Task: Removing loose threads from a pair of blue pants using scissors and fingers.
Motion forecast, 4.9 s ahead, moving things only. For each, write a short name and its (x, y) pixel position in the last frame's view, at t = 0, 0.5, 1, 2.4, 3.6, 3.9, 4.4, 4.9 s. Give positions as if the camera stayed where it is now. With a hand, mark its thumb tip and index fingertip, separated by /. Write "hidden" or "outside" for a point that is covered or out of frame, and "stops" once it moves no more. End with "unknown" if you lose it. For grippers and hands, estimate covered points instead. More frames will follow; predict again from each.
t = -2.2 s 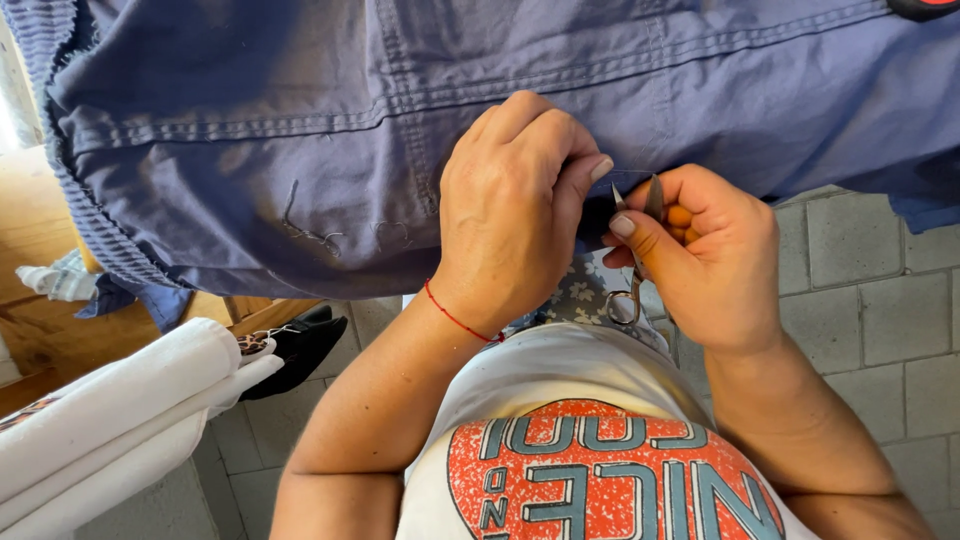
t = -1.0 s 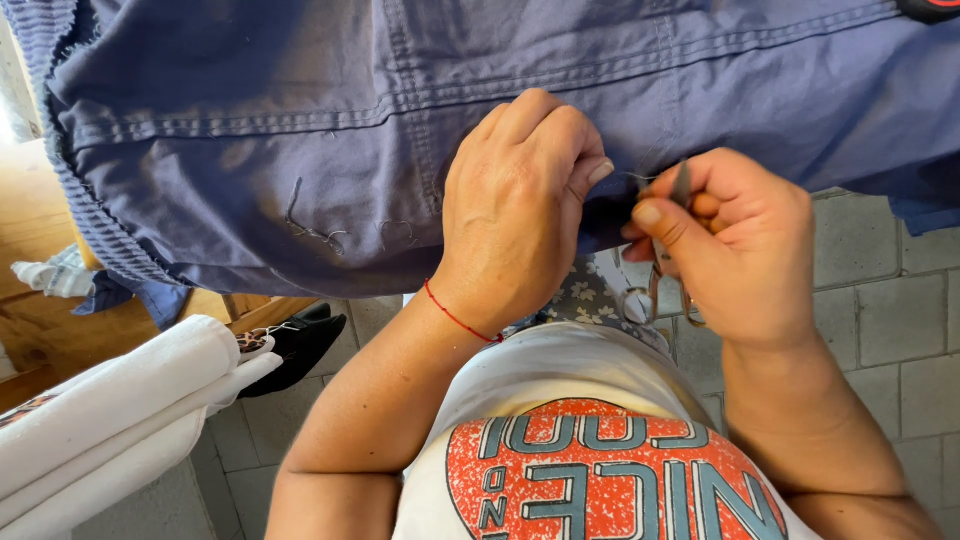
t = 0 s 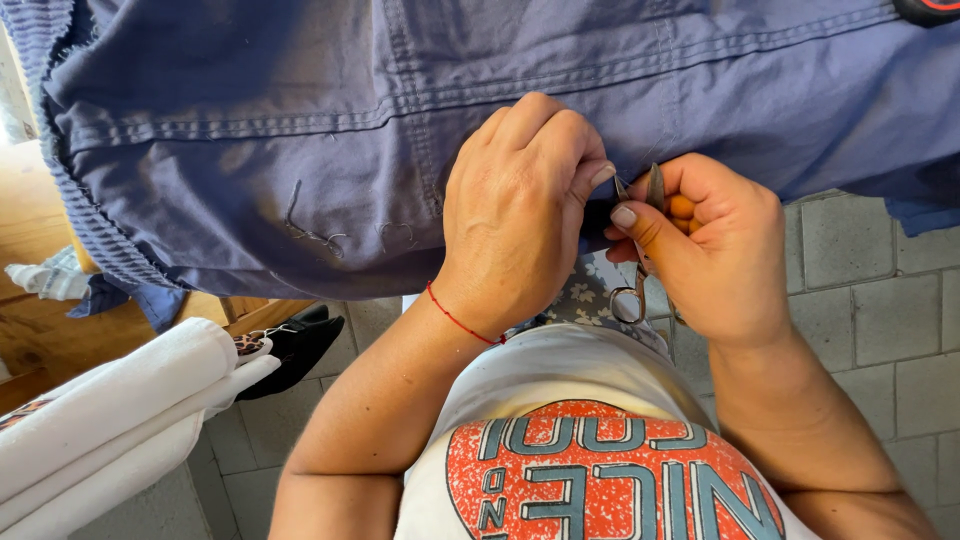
small metal scissors: (642, 249) (756, 223) (658, 258) (658, 237) (654, 250) (653, 250) (657, 252) (674, 232)
left hand: (594, 162)/(581, 173) (626, 195)/(628, 149) (599, 154)/(599, 169) (611, 181)/(602, 184) (598, 189)/(610, 199) (595, 190)/(610, 198) (598, 190)/(611, 197) (623, 194)/(619, 174)
right hand: (619, 205)/(636, 211) (783, 165)/(808, 167) (637, 223)/(653, 226) (645, 195)/(662, 196) (627, 215)/(642, 218) (627, 215)/(642, 219) (628, 212)/(640, 219) (669, 195)/(686, 196)

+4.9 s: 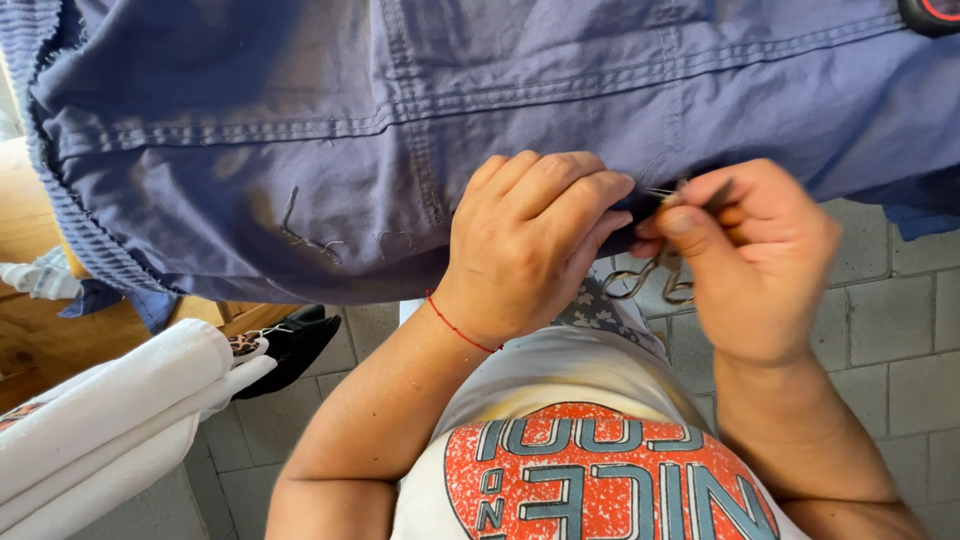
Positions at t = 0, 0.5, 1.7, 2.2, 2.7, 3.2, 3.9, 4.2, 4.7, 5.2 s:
small metal scissors: (675, 240) (754, 263) (669, 249) (668, 238) (658, 243) (654, 235) (653, 231) (679, 234) (676, 233) (684, 228)
left hand: (625, 204)/(620, 184) (632, 182)/(637, 187) (608, 201)/(609, 203) (624, 198)/(611, 186) (605, 190)/(612, 185) (599, 200)/(615, 187) (601, 200)/(613, 186) (607, 192)/(617, 192) (607, 190)/(612, 195) (619, 188)/(614, 185)
right hand: (670, 203)/(687, 204) (758, 220)/(784, 213) (638, 218)/(650, 225) (638, 209)/(651, 214) (634, 202)/(645, 210) (627, 193)/(642, 205) (624, 189)/(643, 203) (652, 208)/(667, 216) (641, 206)/(660, 220) (666, 192)/(684, 199)

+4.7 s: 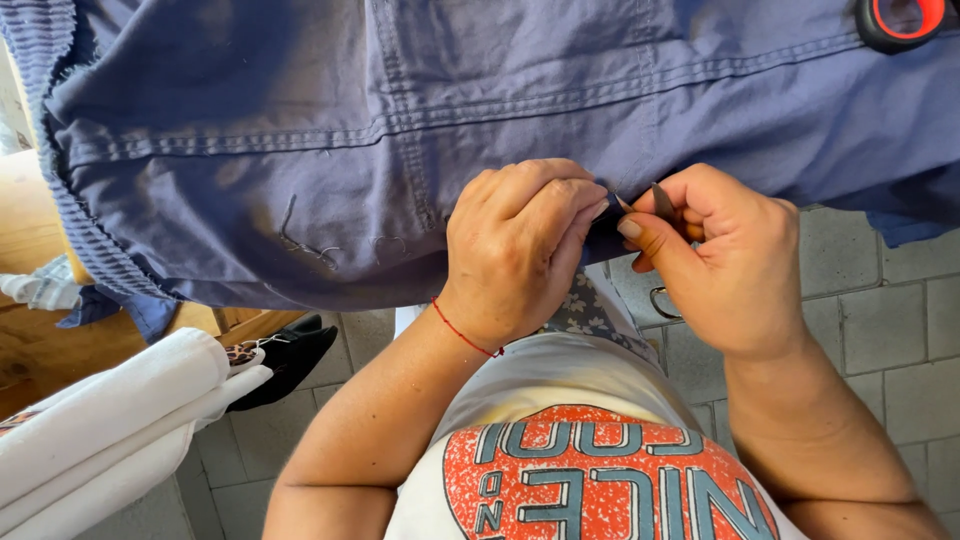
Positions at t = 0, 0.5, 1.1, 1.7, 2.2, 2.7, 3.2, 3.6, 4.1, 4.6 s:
small metal scissors: (660, 237) (668, 233) (829, 268) (729, 236) (678, 218) (673, 209) (668, 205) (689, 232) (677, 260) (696, 240)
left hand: (592, 195)/(597, 200) (603, 193)/(599, 190) (634, 195)/(624, 179) (627, 190)/(620, 199) (593, 219)/(603, 228) (585, 225)/(603, 227) (593, 225)/(608, 224) (618, 208)/(610, 176) (627, 194)/(622, 181) (587, 226)/(595, 241)
right hand: (627, 212)/(645, 225) (650, 198)/(667, 205) (923, 224)/(902, 214) (705, 197)/(725, 205) (648, 216)/(666, 221) (644, 209)/(663, 210) (630, 199)/(651, 208) (659, 210)/(681, 213) (661, 246)/(679, 241) (659, 218)/(680, 231)

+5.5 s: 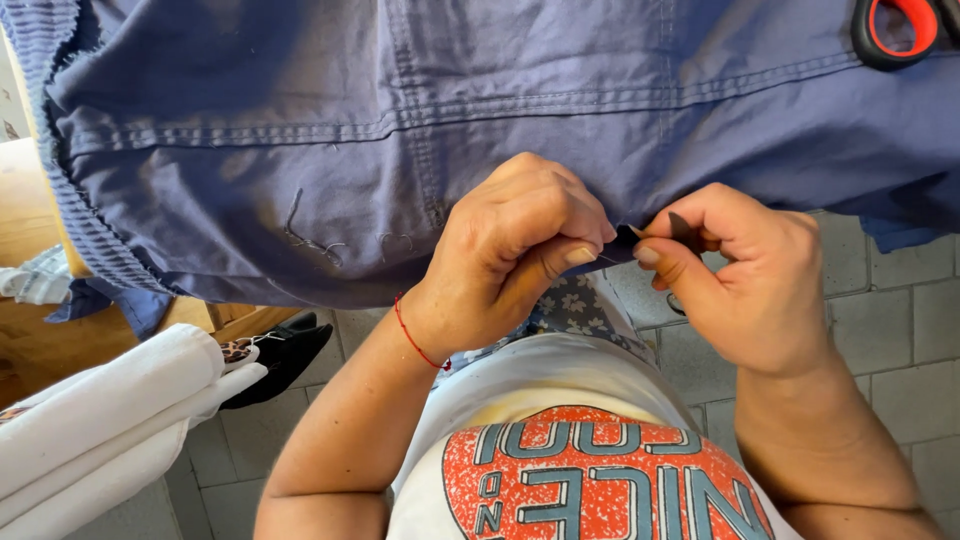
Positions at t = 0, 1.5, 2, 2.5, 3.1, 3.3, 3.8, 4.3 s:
small metal scissors: (681, 243) (744, 279) (694, 233) (687, 239) (684, 236) (687, 227) (736, 236) (690, 224)
left hand: (591, 240)/(592, 253) (599, 215)/(621, 217) (589, 236)/(610, 231) (586, 232)/(601, 226) (588, 231)/(603, 226) (603, 232)/(601, 231) (647, 218)/(644, 189) (603, 220)/(616, 222)
right hand: (639, 239)/(659, 249) (704, 296)/(683, 288) (668, 219)/(661, 209) (649, 214)/(647, 209) (638, 211)/(640, 208) (632, 210)/(643, 212) (678, 211)/(688, 210) (643, 207)/(650, 198)

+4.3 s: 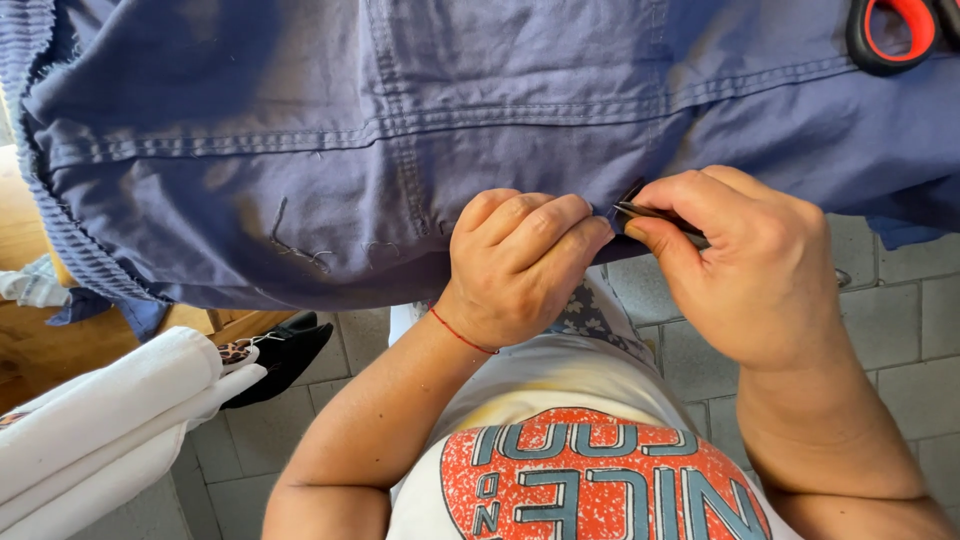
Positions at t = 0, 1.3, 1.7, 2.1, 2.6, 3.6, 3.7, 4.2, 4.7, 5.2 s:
small metal scissors: (682, 229) (686, 230) (685, 230) (746, 234) (688, 234) (713, 236) (707, 231) (688, 226) (710, 228) (691, 221)
left hand: (591, 228)/(606, 229) (594, 222)/(607, 221) (601, 224)/(608, 221) (635, 204)/(630, 179) (586, 221)/(606, 217) (598, 201)/(617, 197) (599, 208)/(610, 204) (599, 210)/(608, 210) (604, 192)/(620, 189) (606, 204)/(608, 206)
right hand: (635, 211)/(642, 203) (637, 208)/(649, 212) (631, 208)/(644, 209) (711, 213)/(740, 208) (637, 212)/(649, 216) (660, 210)/(678, 215) (655, 208)/(671, 212) (638, 204)/(655, 207) (658, 204)/(674, 208) (644, 198)/(658, 204)

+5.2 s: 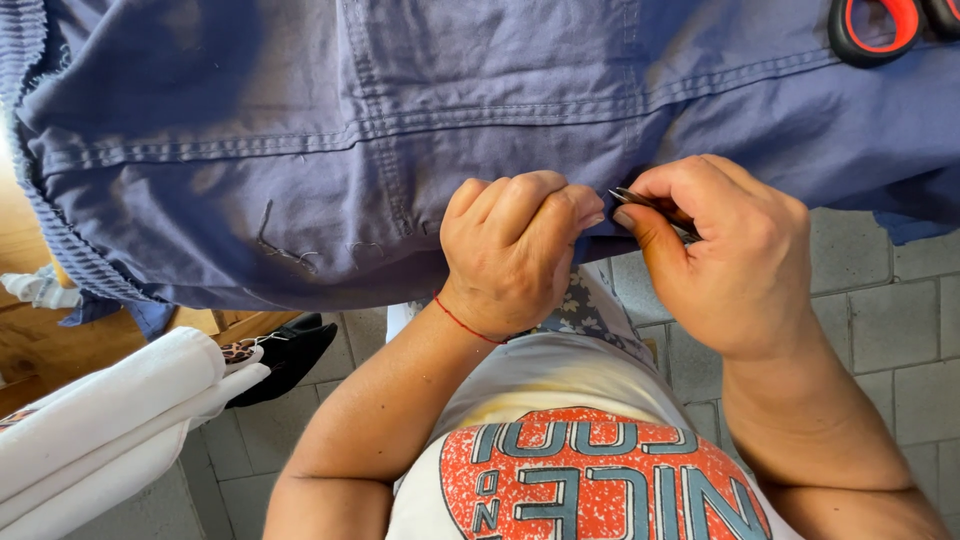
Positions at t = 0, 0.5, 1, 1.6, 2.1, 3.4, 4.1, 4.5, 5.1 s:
small metal scissors: (674, 219) (691, 221) (690, 217) (692, 218) (680, 211) (684, 212) (686, 213) (682, 209) (713, 221)
left hand: (583, 203)/(589, 205) (619, 203)/(606, 175) (612, 201)/(597, 188) (585, 198)/(595, 194) (590, 204)/(595, 197) (586, 197)/(596, 190) (586, 200)/(595, 196) (586, 203)/(596, 200) (581, 184)/(614, 175)
right hand: (627, 196)/(640, 203) (640, 201)/(654, 202) (635, 192)/(654, 196) (638, 192)/(651, 194) (627, 186)/(641, 190) (636, 186)/(646, 190) (631, 191)/(647, 196) (630, 188)/(645, 194) (656, 194)/(674, 202)

